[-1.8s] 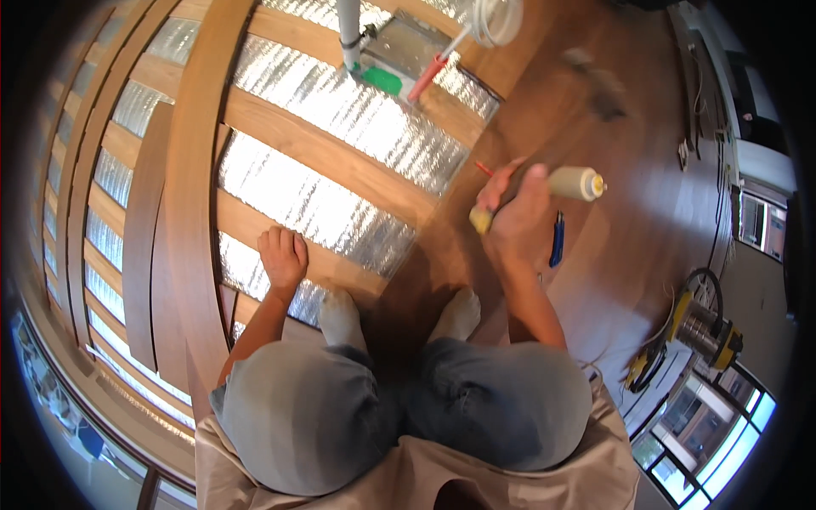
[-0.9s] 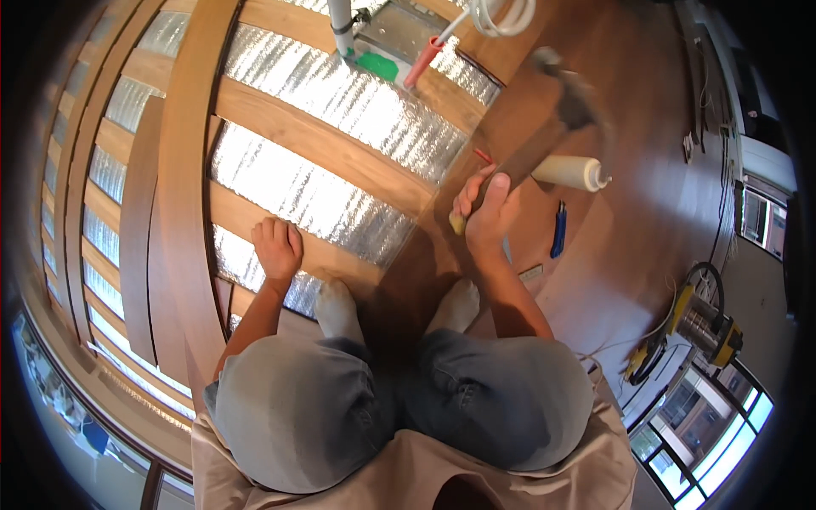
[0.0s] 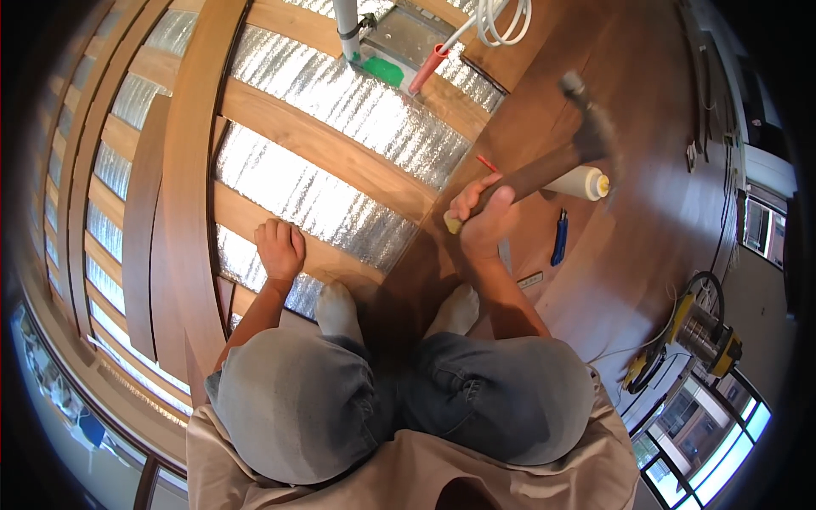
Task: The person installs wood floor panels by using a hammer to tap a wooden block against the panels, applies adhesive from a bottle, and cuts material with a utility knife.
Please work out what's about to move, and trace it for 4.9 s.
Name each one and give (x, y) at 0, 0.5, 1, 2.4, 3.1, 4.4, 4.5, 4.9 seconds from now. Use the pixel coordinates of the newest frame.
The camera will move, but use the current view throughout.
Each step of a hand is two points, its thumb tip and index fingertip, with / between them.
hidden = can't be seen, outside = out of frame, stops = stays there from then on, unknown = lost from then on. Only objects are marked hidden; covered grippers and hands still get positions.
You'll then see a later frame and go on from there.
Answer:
claw hammer with wooden handle: (551, 166) (425, 197) (584, 161) (615, 179) (487, 122) (604, 140) (647, 184) (610, 131)
coiled white cable: (502, 18) (502, 18) (502, 18) (502, 18) (502, 18) outside outside outside
left hand: (295, 226)/(292, 228) (293, 227)/(290, 230) (291, 227)/(288, 229) (290, 231)/(287, 233) (298, 207)/(294, 204) (443, 49)/(410, 48) (446, 49)/(416, 45) (429, 53)/(412, 45)
right hand: (504, 181)/(480, 188) (420, 235)/(428, 223) (535, 188)/(512, 177) (554, 166)/(522, 166) (463, 146)/(456, 163) (570, 156)/(535, 151) (570, 165)/(543, 149) (550, 139)/(510, 150)

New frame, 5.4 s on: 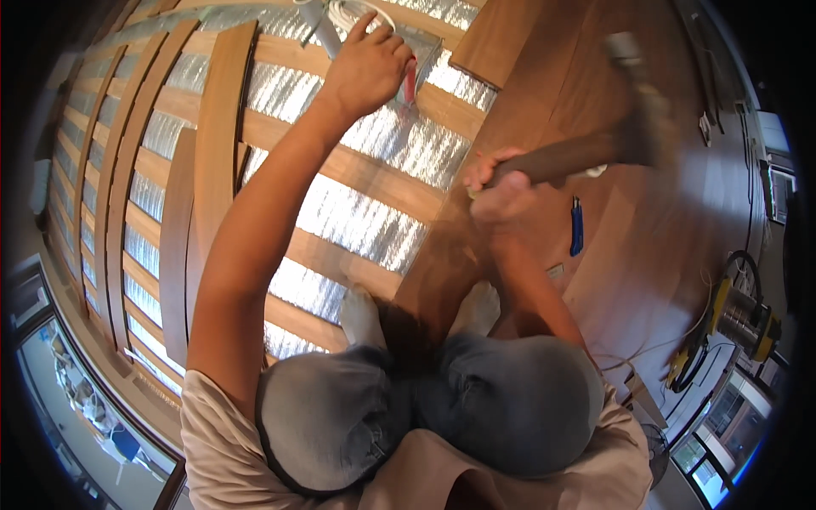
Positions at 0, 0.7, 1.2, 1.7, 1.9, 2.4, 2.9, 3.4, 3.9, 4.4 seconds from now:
claw hammer with wooden handle: (574, 156) (501, 137) (590, 119) (607, 126) (485, 133) (510, 119) (538, 98) (577, 72) (606, 100) (541, 127)
left hand: (420, 58)/(409, 51) (408, 66)/(399, 65) (407, 63)/(400, 63) (414, 62)/(409, 56) (408, 57)/(403, 52) (405, 59)/(399, 56) (407, 61)/(408, 54) (408, 60)/(408, 53) (406, 63)/(406, 55) (412, 59)/(413, 52)
right hand: (514, 160)/(488, 168) (490, 170)/(471, 187) (535, 143)/(498, 142) (555, 138)/(515, 140) (497, 149)/(480, 175) (515, 139)/(492, 163) (537, 135)/(509, 154) (580, 103)/(534, 108) (572, 108)/(529, 116) (520, 138)/(496, 145)

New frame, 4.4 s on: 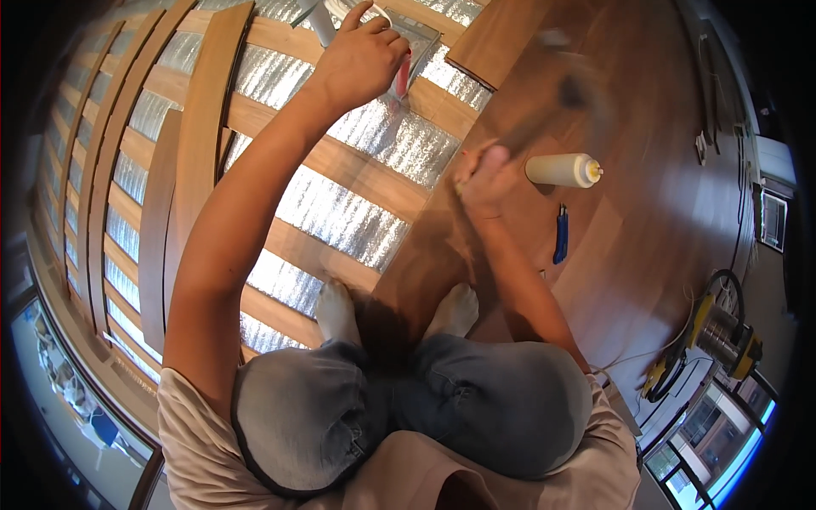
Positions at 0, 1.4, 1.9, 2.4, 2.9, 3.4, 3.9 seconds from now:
claw hammer with wooden handle: (528, 131) (429, 75) (439, 71) (438, 69) (426, 86) (432, 87) (445, 74)
coiled white cable: (354, 10) (348, 11) (364, 7) (424, 12) stops
left hand: (400, 54)/(401, 46) (398, 54)/(401, 43) (409, 52)/(411, 48) (410, 116)/(423, 97) (450, 169)/(450, 149) (456, 147)/(456, 132) (454, 152)/(454, 132)
right hand: (504, 142)/(479, 146) (423, 115)/(438, 109) (422, 107)/(435, 108) (432, 100)/(435, 110) (412, 121)/(429, 114) (414, 123)/(437, 110) (443, 101)/(448, 107)

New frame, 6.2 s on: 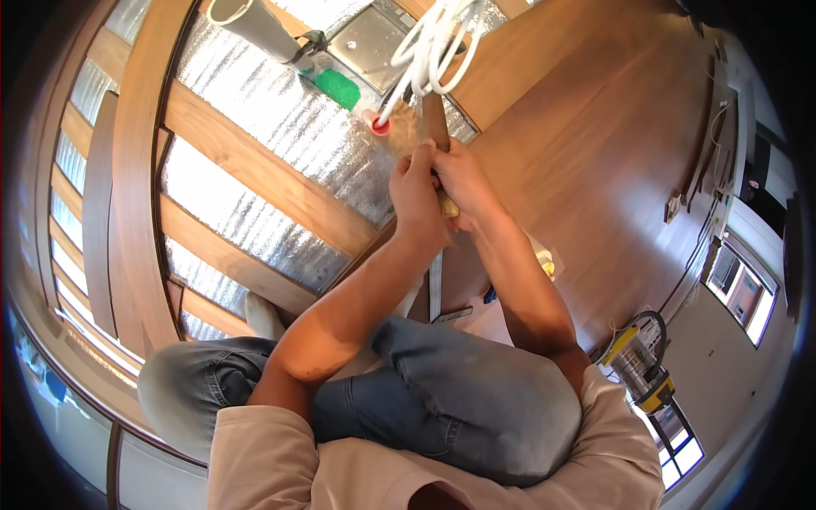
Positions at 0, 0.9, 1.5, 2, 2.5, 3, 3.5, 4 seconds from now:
claw hammer with wooden handle: (436, 124) (440, 116) (547, 155) (458, 180) (439, 179) (605, 314) (546, 265) (448, 193)
coiled white cable: (437, 46) (437, 46) (437, 46) (437, 46) (405, 30) (347, 17) (347, 15) (379, 22)
left hand: (431, 142)/(441, 156) (432, 147)/(434, 151) (362, 184)/(363, 176) (321, 133)/(323, 127) (337, 97)/(399, 93) (322, 95)/(397, 80) (323, 95)/(383, 63) (338, 91)/(400, 66)
right hand: (420, 145)/(422, 150) (428, 149)/(424, 152) (490, 173)/(512, 161) (432, 204)/(448, 191) (414, 192)/(409, 205) (527, 264)/(496, 233) (513, 247)/(486, 225) (469, 220)/(462, 217)

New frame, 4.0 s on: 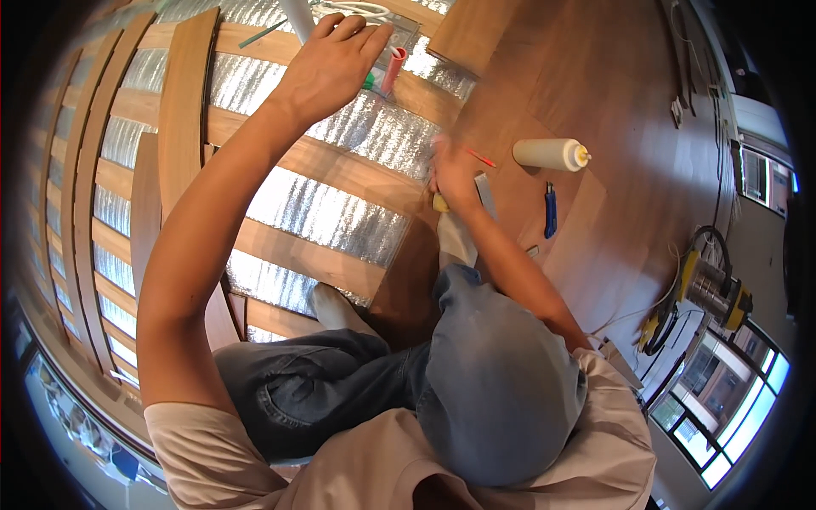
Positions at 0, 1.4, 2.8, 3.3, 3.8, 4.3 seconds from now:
claw hammer with wooden handle: (456, 115) (443, 134) (477, 95) (514, 78) (549, 61) (567, 91)
coiled white cable: (353, 10) (346, 16) (345, 15) (335, 23) (327, 23) (336, 21)
left hand: (344, 57)/(379, 25) (344, 51)/(377, 22) (331, 57)/(366, 27) (326, 60)/(362, 30) (322, 61)/(357, 28) (337, 58)/(358, 27)
right hand: (483, 127)/(477, 133) (448, 147)/(440, 164) (481, 107)/(463, 130) (492, 95)/(470, 121) (494, 81)/(478, 102) (496, 90)/(469, 110)

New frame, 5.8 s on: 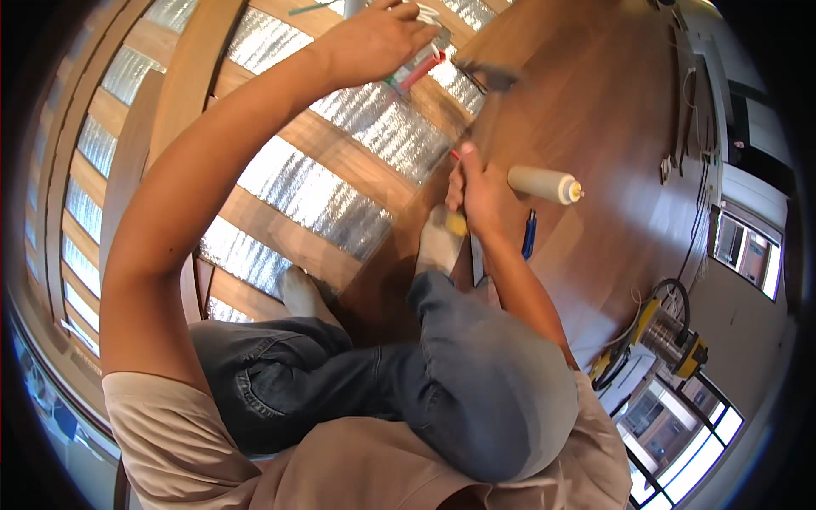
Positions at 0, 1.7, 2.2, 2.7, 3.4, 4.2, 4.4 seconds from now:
claw hammer with wooden handle: (482, 127) (437, 85) (474, 78) (459, 85) (453, 79) (485, 89) (455, 93)
coiled white cable: (411, 8) (463, 17) stops
left hand: (407, 45)/(428, 24) (432, 140)/(446, 138) (472, 162)/(469, 123) (453, 136)/(458, 121) (448, 111)/(464, 109) (474, 137)/(475, 127) (475, 128)/(481, 120)
right hand: (466, 142)/(462, 167) (419, 110)/(426, 115) (478, 99)/(481, 101) (438, 112)/(440, 116) (441, 106)/(449, 106) (482, 110)/(488, 111) (441, 117)/(447, 122)

